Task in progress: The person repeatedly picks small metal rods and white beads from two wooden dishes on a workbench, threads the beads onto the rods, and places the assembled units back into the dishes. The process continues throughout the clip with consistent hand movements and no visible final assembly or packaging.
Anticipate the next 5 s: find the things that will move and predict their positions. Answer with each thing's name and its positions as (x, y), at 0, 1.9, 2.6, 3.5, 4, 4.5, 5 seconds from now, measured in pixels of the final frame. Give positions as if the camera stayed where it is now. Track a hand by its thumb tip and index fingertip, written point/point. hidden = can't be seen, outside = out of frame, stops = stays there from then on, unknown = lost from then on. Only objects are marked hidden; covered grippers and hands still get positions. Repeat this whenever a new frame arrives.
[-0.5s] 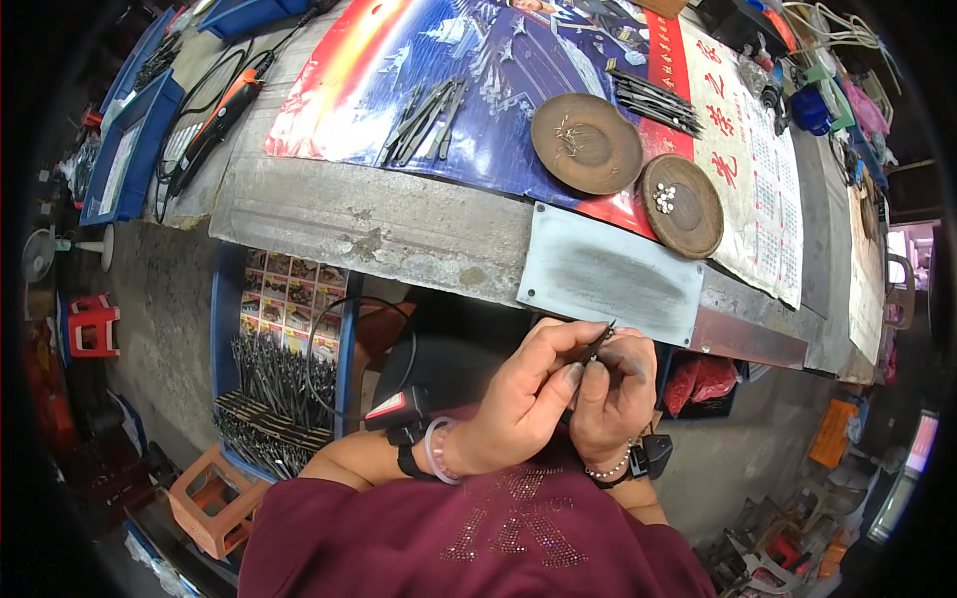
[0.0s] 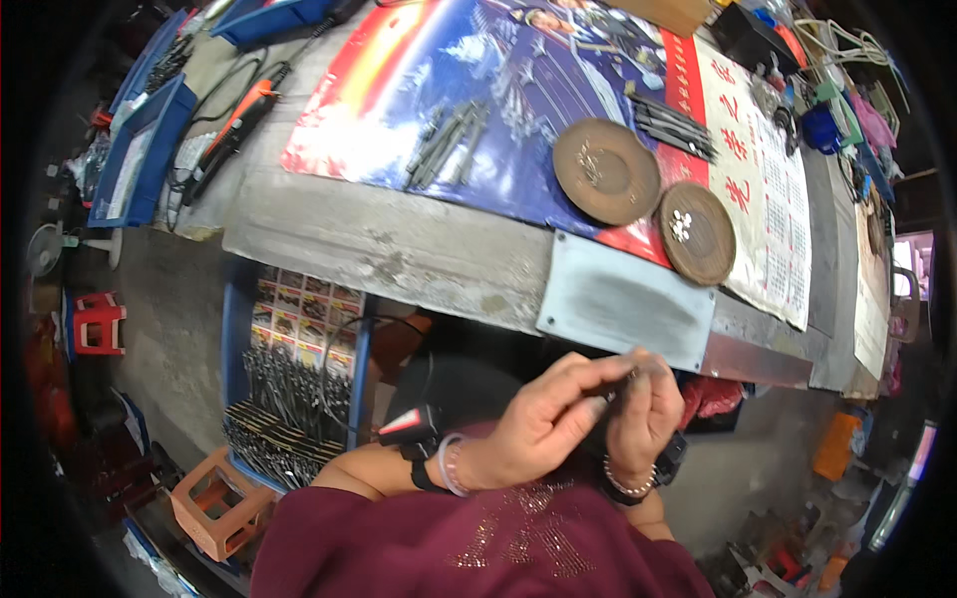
black metal rod piece: (619, 386) (674, 161) (675, 144) stops
black metal rod piece: hidden hidden (665, 141) (527, 331) (528, 337) (564, 350) (602, 369)
tiny metal pin: hidden hidden hidden hidden (631, 158) (620, 268) (607, 361)
left hand: (592, 407)/(622, 364) (659, 157)/(657, 147) (638, 161)/(634, 151) (501, 360)/(520, 318) (515, 358)/(534, 327) (560, 355)/(568, 340) (571, 376)/(597, 366)
right hand: (623, 374)/(622, 368) (626, 350)/(643, 344) (659, 327)/(668, 328) (640, 203)/(644, 189) (637, 152)/(633, 143) (630, 261)/(624, 265) (615, 357)/(609, 361)

